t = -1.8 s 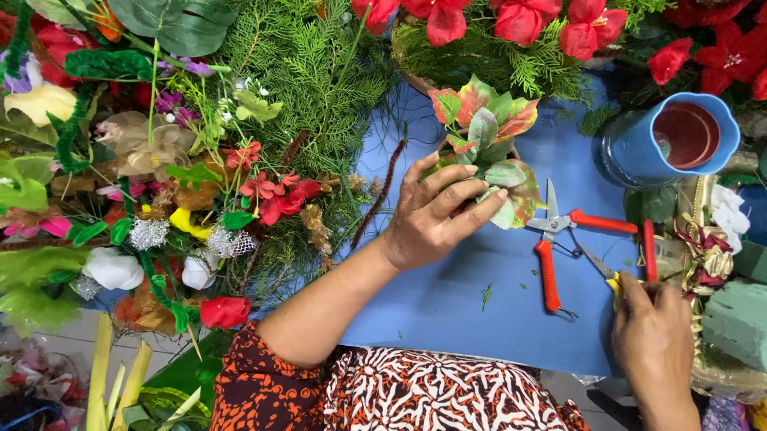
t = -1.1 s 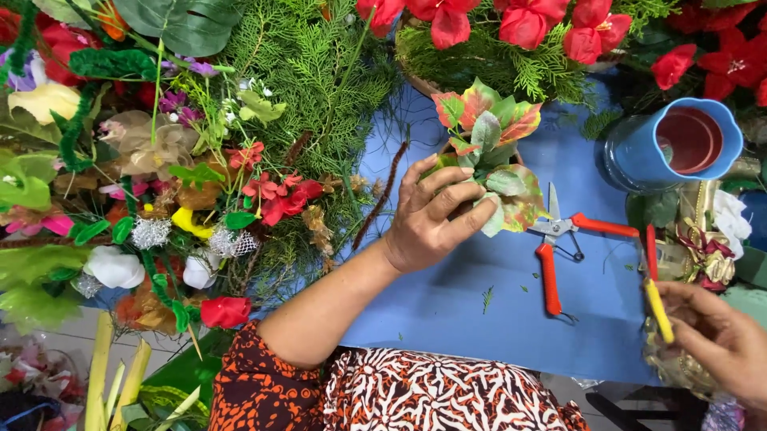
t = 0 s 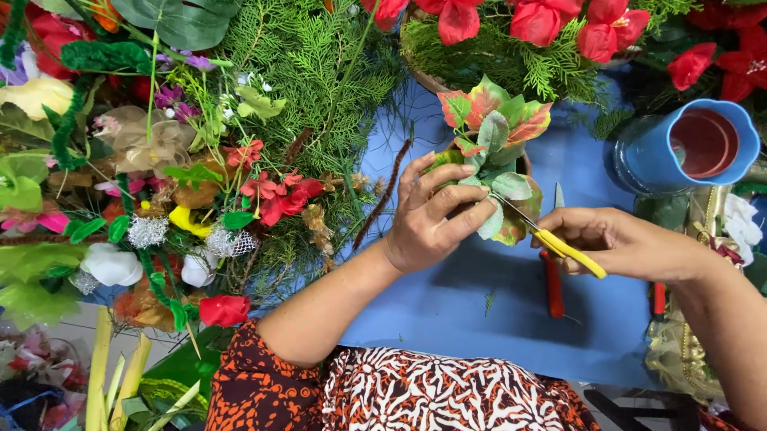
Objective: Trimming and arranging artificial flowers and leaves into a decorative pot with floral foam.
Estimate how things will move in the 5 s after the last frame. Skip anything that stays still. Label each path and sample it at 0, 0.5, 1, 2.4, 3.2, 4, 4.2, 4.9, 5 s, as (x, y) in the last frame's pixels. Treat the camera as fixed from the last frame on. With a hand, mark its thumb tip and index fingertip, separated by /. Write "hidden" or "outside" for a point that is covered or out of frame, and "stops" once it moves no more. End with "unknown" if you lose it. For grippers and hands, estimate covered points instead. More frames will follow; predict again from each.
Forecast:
yellow-handled scissors: (546, 236) (546, 235) (543, 233) (531, 229) (575, 241) (506, 279) (509, 268) (497, 250) (498, 249)
left hand: (472, 202)/(493, 205) (472, 201)/(494, 206) (468, 203)/(493, 206) (478, 201)/(498, 206) (476, 201)/(486, 191) (479, 202)/(491, 196) (480, 201)/(484, 196) (479, 200)/(497, 186) (476, 199)/(491, 183)
right hand: (561, 262)/(534, 248) (559, 264)/(535, 249) (554, 257)/(530, 247) (535, 262)/(528, 245) (589, 286)/(555, 253) (503, 320)/(488, 284) (497, 300)/(494, 271) (484, 275)/(481, 260) (490, 274)/(481, 261)

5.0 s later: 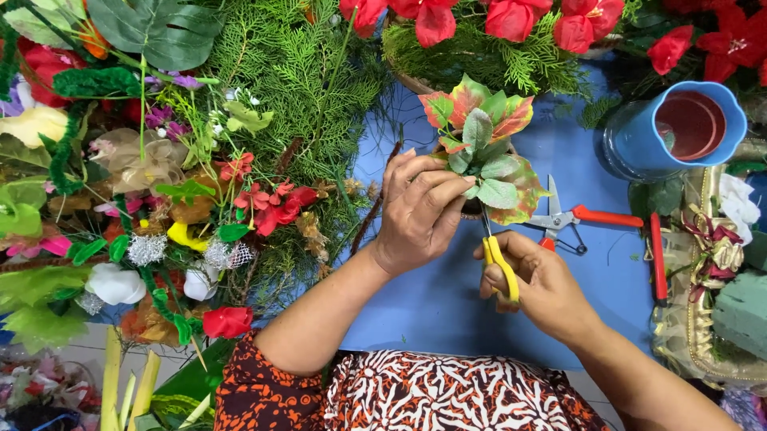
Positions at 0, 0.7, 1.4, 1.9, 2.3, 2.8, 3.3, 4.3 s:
yellow-handled scissors: (491, 244) (483, 239) (485, 251) (482, 246) (482, 246) (480, 244) (479, 239) (476, 233)
left hand: (463, 196)/(476, 179) (469, 199)/(475, 195) stops
right hand: (484, 270)/(476, 258) (470, 267)/(473, 236) (470, 277)/(475, 248) (469, 275)/(476, 246) (466, 274)/(471, 245) (466, 269)/(466, 249) (463, 267)/(471, 248) (458, 259)/(464, 244)

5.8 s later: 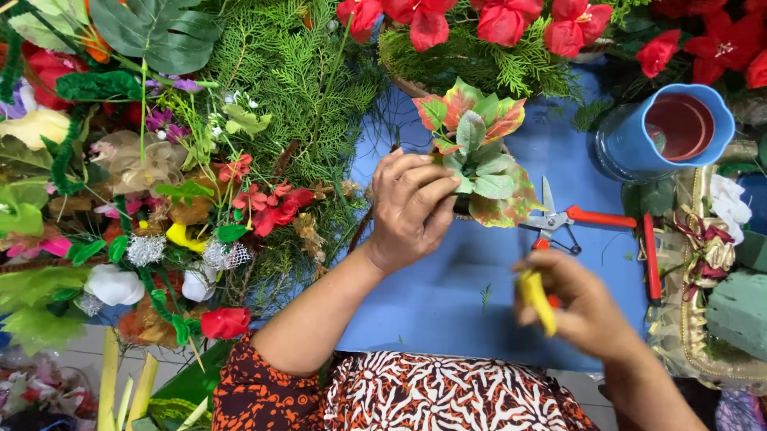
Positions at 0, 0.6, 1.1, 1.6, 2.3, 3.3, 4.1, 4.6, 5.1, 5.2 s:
yellow-handled scissors: (531, 284) (611, 226) (624, 206) stops
left hand: (453, 196)/(456, 182) (466, 206)/(478, 181) (455, 189)/(451, 179) (457, 194)/(457, 171) (446, 197)/(459, 171) (451, 183)/(450, 167) (461, 195)/(462, 152) (459, 196)/(458, 146) stops
right hand: (519, 322)/(514, 272) (595, 250)/(624, 224) (640, 224)/(645, 225) (525, 187)/(535, 138) (467, 213)/(472, 207) (467, 197)/(467, 167) (461, 196)/(464, 155) (462, 196)/(465, 151) (462, 194)/(463, 144) (463, 193)/(464, 143)

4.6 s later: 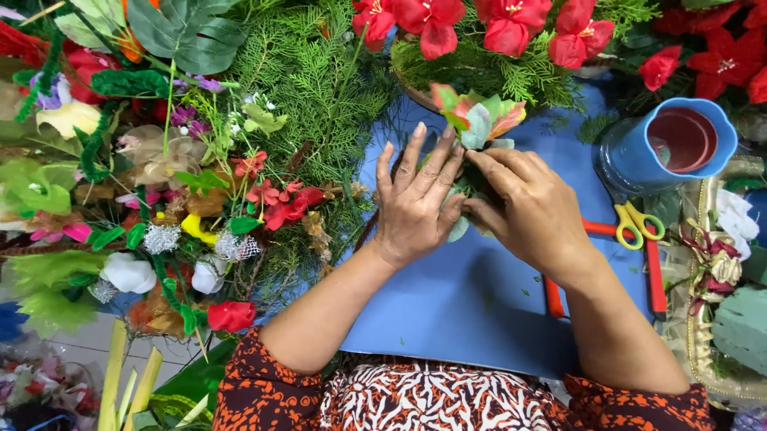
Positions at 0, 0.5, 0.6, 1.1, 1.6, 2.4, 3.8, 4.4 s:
left hand: (464, 196)/(464, 148) (467, 194)/(460, 149) (468, 194)/(461, 149) (465, 194)/(461, 148) (455, 199)/(437, 139) (443, 160)/(437, 140) (441, 185)/(450, 169) (453, 175)/(449, 169)
right hand: (467, 198)/(471, 154) (467, 196)/(469, 147) (468, 195)/(470, 146) (469, 201)/(468, 150) (492, 202)/(492, 156) (537, 197)/(548, 147) (524, 179)/(481, 171) (519, 177)/(487, 150)

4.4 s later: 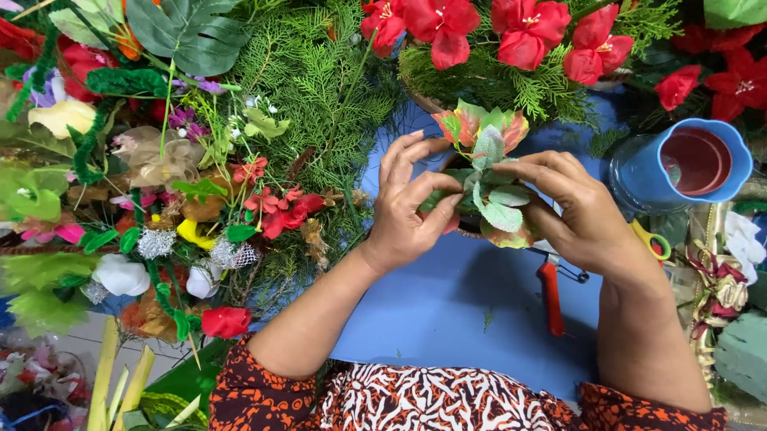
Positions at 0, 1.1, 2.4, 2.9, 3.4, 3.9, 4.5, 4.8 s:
left hand: (459, 193)/(455, 187) (459, 179)/(485, 172) (435, 165)/(439, 159) (447, 173)/(449, 167) (445, 174)/(442, 160) (479, 194)/(481, 162) (515, 195)/(496, 133) (487, 194)/(489, 140)
right hand: (527, 199)/(495, 169) (512, 179)/(493, 148) (514, 185)/(501, 147) (483, 226)/(497, 145) (472, 235)/(489, 146) (472, 236)/(487, 149) (480, 221)/(489, 144) (475, 228)/(494, 147)

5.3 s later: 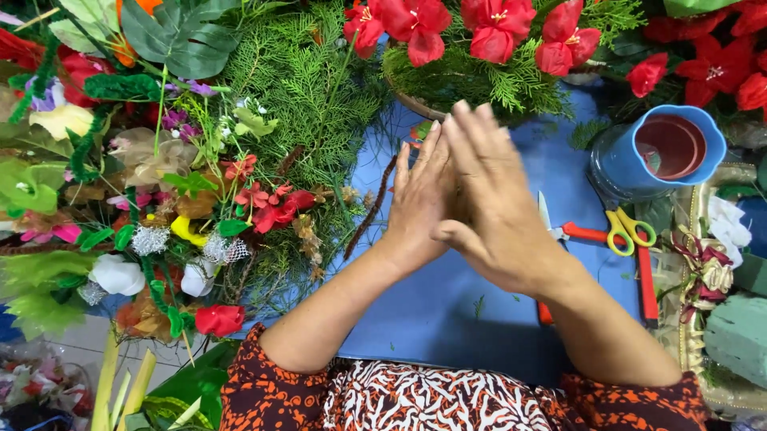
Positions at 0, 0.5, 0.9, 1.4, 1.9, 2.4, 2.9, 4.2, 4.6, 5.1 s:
left hand: (474, 193)/(468, 133) (446, 180)/(440, 134) (434, 176)/(432, 134) (433, 175)/(434, 135) (433, 175)/(436, 138) (436, 175)/(439, 137) (434, 177)/(437, 136) (444, 186)/(428, 131) (441, 196)/(436, 138) (444, 182)/(443, 135)
right hand: (432, 230)/(447, 125) (425, 220)/(436, 132) (411, 220)/(433, 136) (408, 220)/(434, 137) (407, 213)/(433, 136) (405, 208)/(435, 133) (406, 220)/(438, 137) (407, 229)/(456, 126) (407, 234)/(451, 128) (410, 231)/(448, 133)

